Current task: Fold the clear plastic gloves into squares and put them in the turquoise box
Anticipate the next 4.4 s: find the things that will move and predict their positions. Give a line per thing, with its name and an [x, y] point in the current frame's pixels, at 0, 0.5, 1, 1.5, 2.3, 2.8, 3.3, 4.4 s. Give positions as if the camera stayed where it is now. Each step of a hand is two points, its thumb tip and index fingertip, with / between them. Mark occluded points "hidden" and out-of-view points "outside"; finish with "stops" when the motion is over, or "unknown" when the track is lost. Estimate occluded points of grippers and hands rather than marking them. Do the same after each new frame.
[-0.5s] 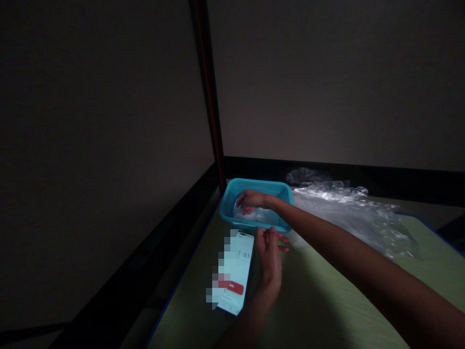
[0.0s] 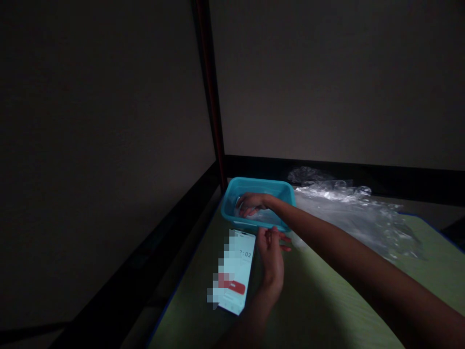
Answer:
left hand: [277, 224]/[277, 234] [276, 224]/[277, 234] [276, 223]/[278, 233] [279, 222]/[276, 231] [271, 212]/[269, 219] [325, 252]/[317, 260] [335, 261]/[327, 269] [339, 277]/[332, 256]

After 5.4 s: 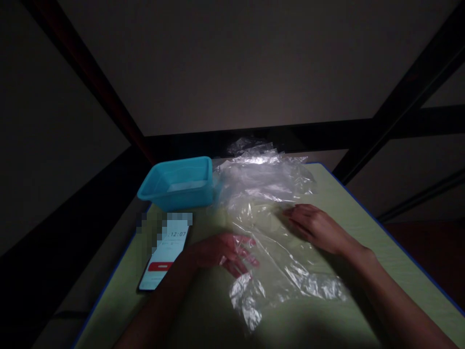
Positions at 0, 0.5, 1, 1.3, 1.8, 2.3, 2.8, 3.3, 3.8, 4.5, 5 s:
clear plastic glove: [275, 260] [278, 270] [275, 269] [277, 270] [272, 266] stops
left hand: [243, 260]/[257, 246] [242, 267]/[258, 251] [243, 251]/[248, 229] [234, 251]/[238, 225] [224, 246]/[228, 221] [253, 247]/[259, 228] [265, 256]/[257, 231] [265, 259]/[257, 231] [265, 260]/[254, 231] [239, 235]/[242, 220] [236, 236]/[238, 223]
right hand: [288, 222]/[281, 219] [275, 239]/[263, 226] [281, 247]/[271, 220] [285, 246]/[277, 217] [287, 246]/[277, 222] [263, 243]/[248, 228] [259, 247]/[250, 225] [259, 247]/[251, 222] [260, 248]/[256, 219] [268, 235]/[261, 219] [271, 235]/[267, 218]

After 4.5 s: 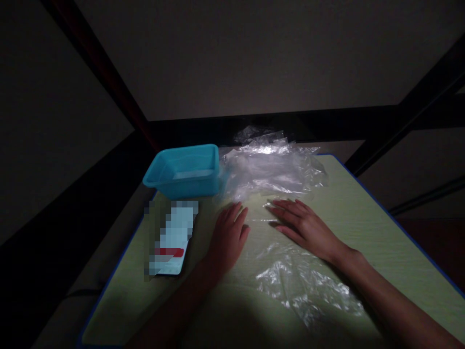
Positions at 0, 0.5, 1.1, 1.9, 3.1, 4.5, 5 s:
clear plastic glove: [280, 258] [280, 258] [280, 259] [277, 202] [278, 274] [280, 258] [279, 255]
left hand: [245, 226]/[249, 211] [242, 226]/[245, 213] [239, 227]/[241, 227] [227, 200]/[228, 202] [267, 260]/[269, 233] [257, 278]/[260, 285] [254, 275]/[262, 281]
right hand: [276, 226]/[269, 210] [279, 227]/[274, 209] [290, 231]/[298, 232] [341, 185]/[338, 191] [270, 244]/[257, 226] [302, 341]/[299, 330] unknown

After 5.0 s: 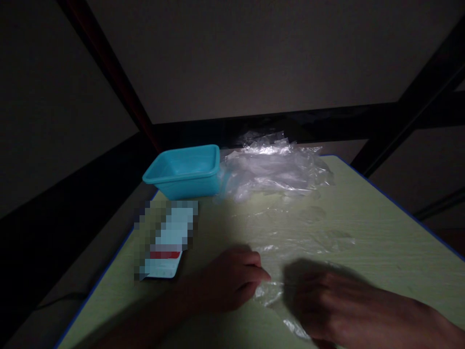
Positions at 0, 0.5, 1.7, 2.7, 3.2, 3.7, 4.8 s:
clear plastic glove: [285, 257] [286, 251] stops
left hand: [257, 280]/[268, 287] [266, 308]/[270, 282] [235, 269]/[245, 242] [233, 270]/[242, 245] [234, 275]/[246, 252] [232, 275]/[243, 248] [285, 346]/[297, 281]

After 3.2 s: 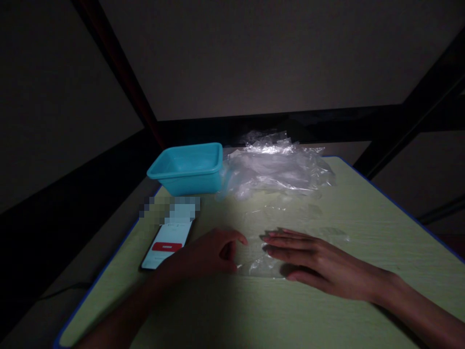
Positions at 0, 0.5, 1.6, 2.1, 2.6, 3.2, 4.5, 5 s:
clear plastic glove: [285, 243] [285, 243] [284, 245] [285, 245] [293, 260] [293, 262] [295, 268] [294, 269]
left hand: [234, 270]/[246, 248] [232, 270]/[243, 245] [282, 338]/[296, 277] unknown
right hand: [286, 278]/[262, 253] [295, 301]/[275, 289] [298, 253]/[284, 256] [304, 243]/[294, 248] [304, 229]/[291, 228] [299, 220]/[289, 212] [293, 229]/[289, 228] [293, 252]/[274, 227]

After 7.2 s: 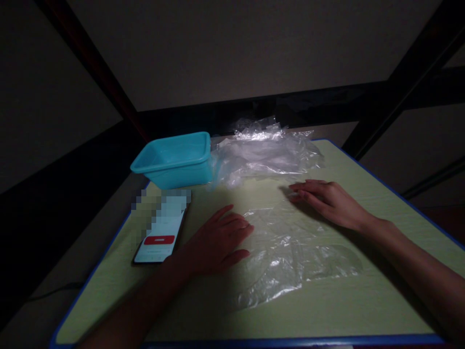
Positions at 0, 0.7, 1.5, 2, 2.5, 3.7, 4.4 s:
clear plastic glove: [282, 250] [294, 268] [310, 265] [290, 260] [285, 259] [284, 259] [281, 256]
left hand: [251, 252]/[253, 234] [268, 301]/[272, 266] [273, 274]/[277, 228] [250, 239]/[258, 214] [246, 238]/[253, 241] [241, 230]/[249, 233] [237, 229]/[246, 234]
right hand: [299, 193]/[286, 198] [289, 206]/[273, 199] [297, 199]/[284, 198] [299, 199]/[284, 199] [288, 220]/[276, 202] [301, 251]/[274, 215] [322, 326]/[285, 303]

